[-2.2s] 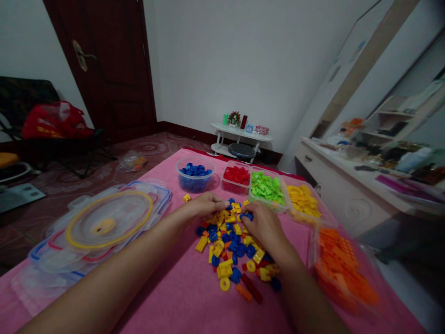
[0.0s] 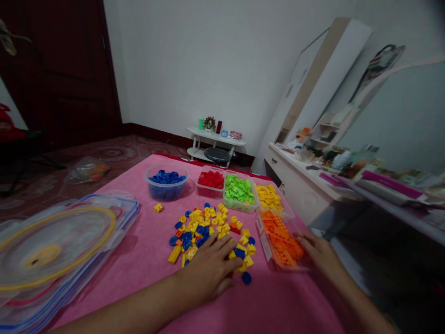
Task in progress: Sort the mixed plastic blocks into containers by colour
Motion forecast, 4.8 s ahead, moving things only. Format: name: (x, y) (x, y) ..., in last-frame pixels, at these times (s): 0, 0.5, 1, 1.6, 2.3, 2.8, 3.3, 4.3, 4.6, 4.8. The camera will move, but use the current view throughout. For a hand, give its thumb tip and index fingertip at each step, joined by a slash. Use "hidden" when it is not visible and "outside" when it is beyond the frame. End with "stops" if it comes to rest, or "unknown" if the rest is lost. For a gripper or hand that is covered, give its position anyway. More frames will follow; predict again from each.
pile of mixed plastic blocks: (211, 238) (215, 248) (210, 245) stops
small orange blocks: hidden hidden hidden hidden (213, 221) (275, 203) hidden hidden hidden hidden
left hand: (237, 286)/(245, 265) (211, 226)/(215, 222) (180, 230)/(187, 229) (181, 230)/(187, 231) (212, 216)/(209, 208) (208, 216)/(207, 209) (198, 211)/(202, 205) (202, 217)/(208, 213) (197, 209)/(199, 205) (193, 207)/(190, 204)
right hand: (297, 236)/(290, 237) (250, 224)/(241, 224) (239, 223)/(234, 224) (220, 222)/(214, 210) (209, 225)/(201, 215) (272, 207)/(268, 202) unknown

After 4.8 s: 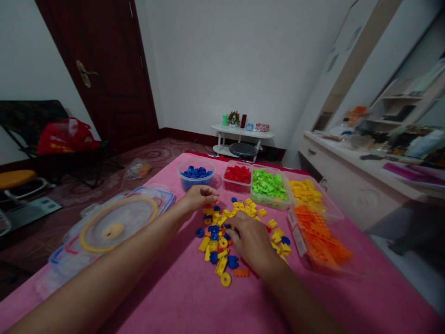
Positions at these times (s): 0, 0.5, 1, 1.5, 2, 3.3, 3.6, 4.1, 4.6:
handful of orange blocks: hidden (207, 234) (214, 217) (233, 225) (306, 217) hidden hidden hidden hidden
left hand: (221, 200)/(218, 197) (206, 238)/(210, 236) (217, 217)/(217, 217) (233, 206)/(241, 213) (304, 196)/(317, 206) (222, 220)/(225, 218) (214, 229)/(218, 225) (220, 234)/(227, 228) (240, 223)/(235, 225)
right hand: (231, 229)/(227, 227) (239, 233)/(232, 233) (235, 228)/(231, 225) (243, 212)/(237, 206) (376, 172)/(367, 172) (244, 221)/(241, 216) (241, 229)/(239, 227) (250, 223)/(247, 224) (254, 216)/(250, 213)

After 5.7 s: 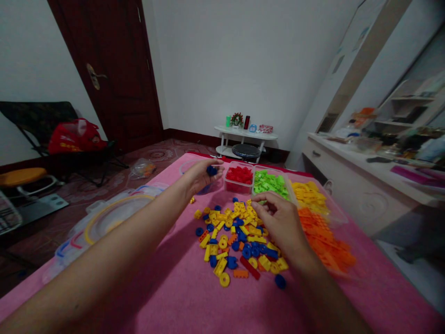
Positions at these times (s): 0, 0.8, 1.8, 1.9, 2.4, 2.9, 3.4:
handful of yellow blocks: hidden hidden hidden hidden (246, 211) (257, 226) (257, 219)
left hand: (219, 164)/(222, 164) (204, 208)/(205, 207) (203, 217)/(207, 209) (203, 218)/(206, 213) (240, 195)/(233, 200) (258, 215)/(259, 213) (253, 210)/(257, 207)
right hand: (255, 204)/(252, 205) (256, 209)/(251, 207) (248, 224)/(241, 217) (247, 224)/(242, 220) (250, 204)/(249, 203) (257, 202)/(253, 206) (259, 203)/(254, 205)

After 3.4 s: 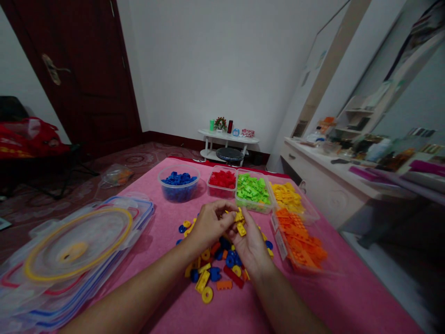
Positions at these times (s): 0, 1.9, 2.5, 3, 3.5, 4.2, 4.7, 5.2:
pile of mixed plastic blocks: (221, 260) (229, 249) (221, 255) stops
handful of yellow blocks: hidden hidden hidden (225, 227) (224, 223) (222, 215) (212, 220) (210, 219)
left hand: (235, 216)/(239, 212) (233, 232)/(234, 217) (223, 228)/(230, 222) (226, 228)/(224, 227) unknown
right hand: (241, 208)/(237, 210) (278, 168)/(275, 170) (241, 228)/(238, 222) (247, 239)/(239, 231) (243, 227)/(241, 223) (224, 207)/(227, 198) (233, 212)/(231, 211) (237, 224)/(233, 218)

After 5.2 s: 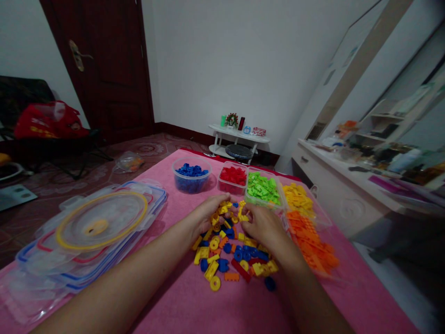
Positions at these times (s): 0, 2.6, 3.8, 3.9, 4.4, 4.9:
pile of mixed plastic blocks: (232, 250) (232, 250) (209, 237) (211, 228) (219, 233) (222, 234)
left hand: (231, 195)/(236, 201) (215, 191)/(221, 203) (211, 187)/(219, 198) (210, 186)/(219, 197) (210, 186)/(219, 199) (213, 189)/(220, 202)

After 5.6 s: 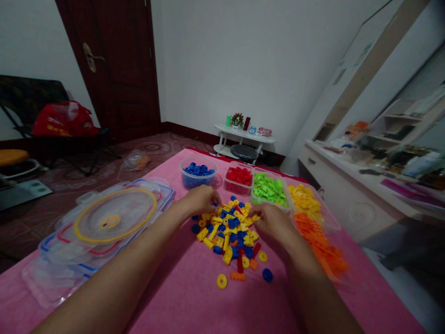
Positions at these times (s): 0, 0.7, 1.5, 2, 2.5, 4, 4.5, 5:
handful of yellow blocks: hidden (241, 199) (274, 194) hidden hidden hidden hidden hidden
handful of yellow blocks: hidden hidden hidden hidden hidden (238, 206) (260, 204) (314, 191)
left hand: (217, 210)/(220, 206) (238, 193)/(235, 205) (235, 195)/(238, 192) (223, 209)/(226, 205) (217, 219)/(219, 217) (236, 202)/(245, 197) (235, 194)/(240, 191) (232, 207)/(235, 200)
right hand: (260, 222)/(249, 217) (244, 202)/(244, 198) (274, 188)/(276, 187) (312, 169)/(309, 170) (241, 224)/(242, 224) (248, 198)/(236, 202) (260, 193)/(256, 195) (315, 174)/(315, 178)

